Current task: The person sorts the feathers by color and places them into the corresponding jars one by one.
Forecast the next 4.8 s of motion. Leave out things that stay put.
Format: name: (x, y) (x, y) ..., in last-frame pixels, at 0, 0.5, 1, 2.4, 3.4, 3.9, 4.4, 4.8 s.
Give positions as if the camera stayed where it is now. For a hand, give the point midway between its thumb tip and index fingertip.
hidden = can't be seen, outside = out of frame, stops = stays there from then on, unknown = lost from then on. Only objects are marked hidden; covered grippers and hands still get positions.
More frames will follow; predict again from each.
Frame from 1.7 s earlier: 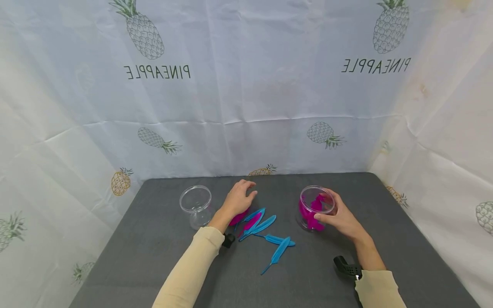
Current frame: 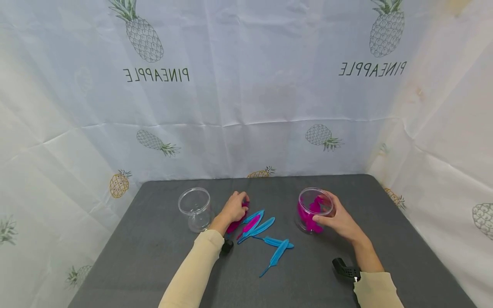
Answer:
large magenta feather: (234, 225) (232, 223) (243, 218) (270, 203) (289, 187) (305, 192) (310, 199) (314, 205)
left hand: (248, 207) (248, 201) (255, 196) (271, 182) (284, 171) (295, 176) (306, 185) (313, 193)

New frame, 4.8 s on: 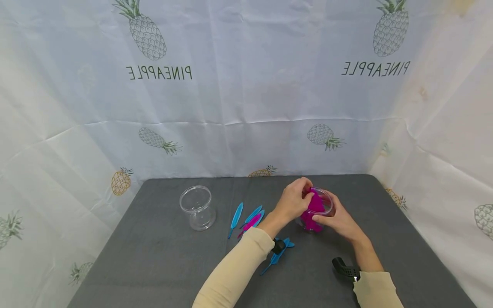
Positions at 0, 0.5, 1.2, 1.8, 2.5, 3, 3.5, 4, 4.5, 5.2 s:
left hand: (315, 192) (320, 198) (323, 201) (306, 198) (281, 202) (267, 209) (253, 218) (245, 229) (243, 235) (242, 237)

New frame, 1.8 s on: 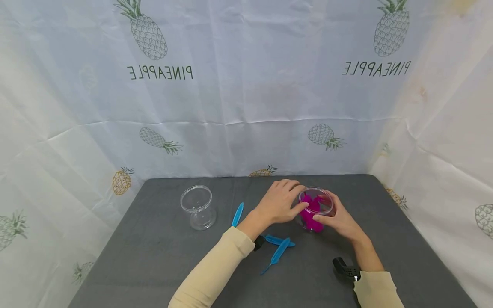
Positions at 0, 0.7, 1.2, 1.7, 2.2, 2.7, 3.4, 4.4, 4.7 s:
left hand: (307, 198) (282, 201) (267, 208) (254, 217) (246, 228) (244, 235) (243, 236) (252, 222) (254, 215)

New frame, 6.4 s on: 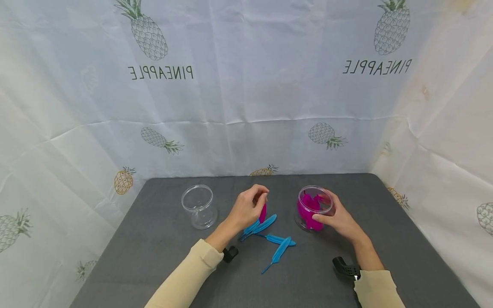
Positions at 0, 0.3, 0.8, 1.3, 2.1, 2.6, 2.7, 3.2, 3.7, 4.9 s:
small magenta feather: (263, 213) (269, 209) (279, 202) (287, 198) (306, 195) (312, 204) (313, 205) (310, 205) hidden hidden
left hand: (268, 197) (273, 193) (283, 185) (291, 181) (301, 178) (311, 194) (311, 195) (304, 191) (290, 191) (237, 191)

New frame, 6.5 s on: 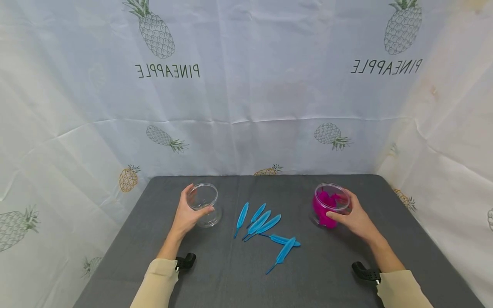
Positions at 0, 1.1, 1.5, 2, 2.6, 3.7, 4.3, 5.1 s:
right hand: (339, 202) (342, 197) (323, 207) (301, 225) (279, 251) (268, 274) (265, 273) (263, 264)

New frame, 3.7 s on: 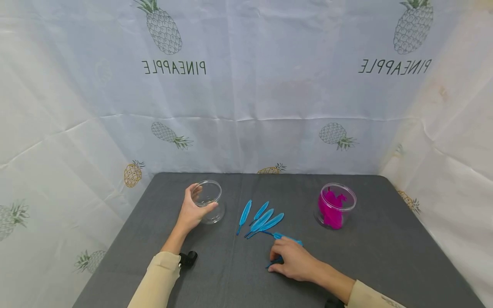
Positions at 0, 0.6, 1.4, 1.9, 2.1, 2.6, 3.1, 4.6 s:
blue feather: hidden hidden hidden hidden hidden (281, 257) (263, 244) (237, 206)
right hand: (270, 272) (268, 271) (266, 262) (256, 249) (252, 247) (244, 236) (240, 225) (237, 189)

